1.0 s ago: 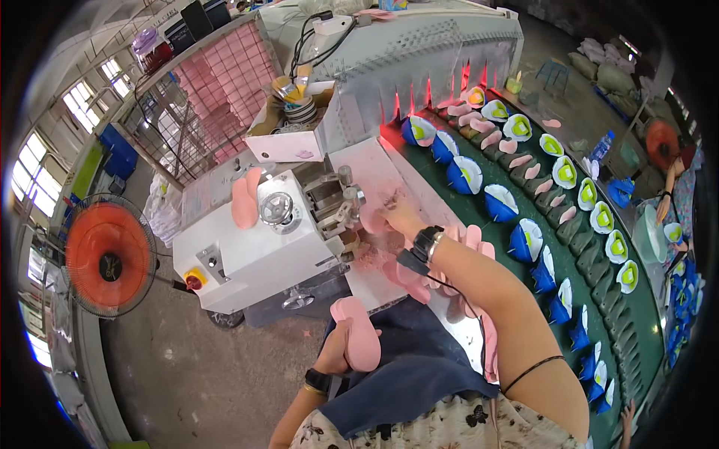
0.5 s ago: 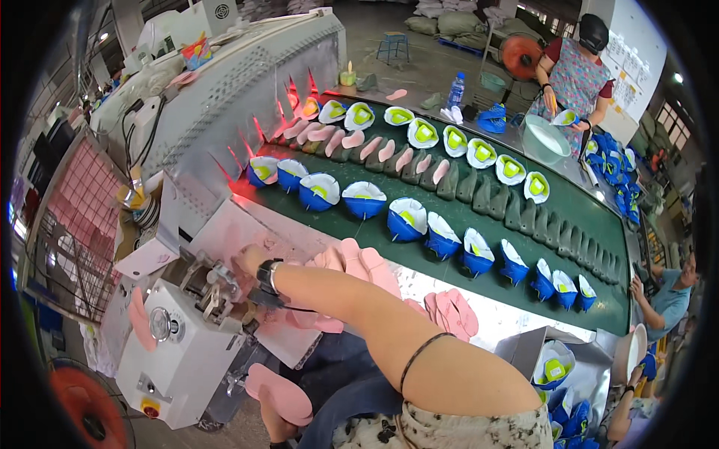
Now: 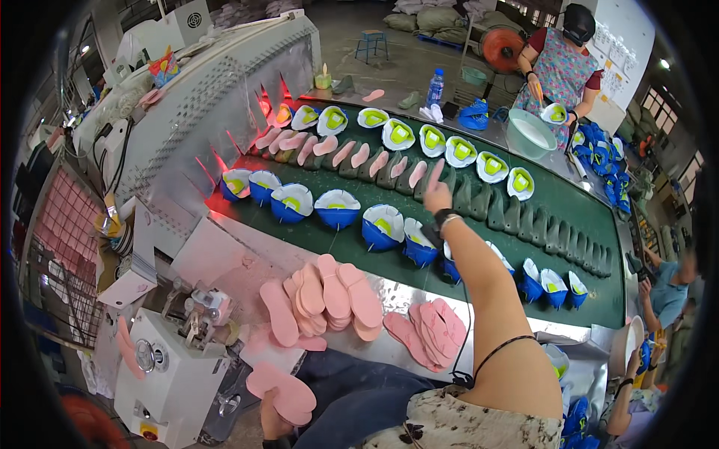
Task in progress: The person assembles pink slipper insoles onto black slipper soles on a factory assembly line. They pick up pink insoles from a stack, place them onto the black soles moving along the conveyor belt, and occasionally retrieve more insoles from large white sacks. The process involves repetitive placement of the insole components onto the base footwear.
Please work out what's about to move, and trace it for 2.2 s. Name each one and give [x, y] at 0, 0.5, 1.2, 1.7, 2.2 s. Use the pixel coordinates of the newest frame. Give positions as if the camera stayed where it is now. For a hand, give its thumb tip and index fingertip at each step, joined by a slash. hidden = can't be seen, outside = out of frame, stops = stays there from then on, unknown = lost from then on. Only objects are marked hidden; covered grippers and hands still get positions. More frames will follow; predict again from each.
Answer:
stack of pink insoles: [282, 394] [282, 377] [283, 405] [272, 411] [288, 395]
pink insole: hidden hidden [220, 283] [220, 248] [456, 190]
left hand: [275, 389]/[284, 382] [276, 381]/[280, 374] [264, 396]/[279, 386] [263, 407]/[270, 400] [282, 389]/[292, 382]
right hand: [428, 188]/[432, 188] [289, 340]/[294, 332] [243, 284]/[241, 269] [242, 254]/[243, 246] [453, 206]/[453, 201]

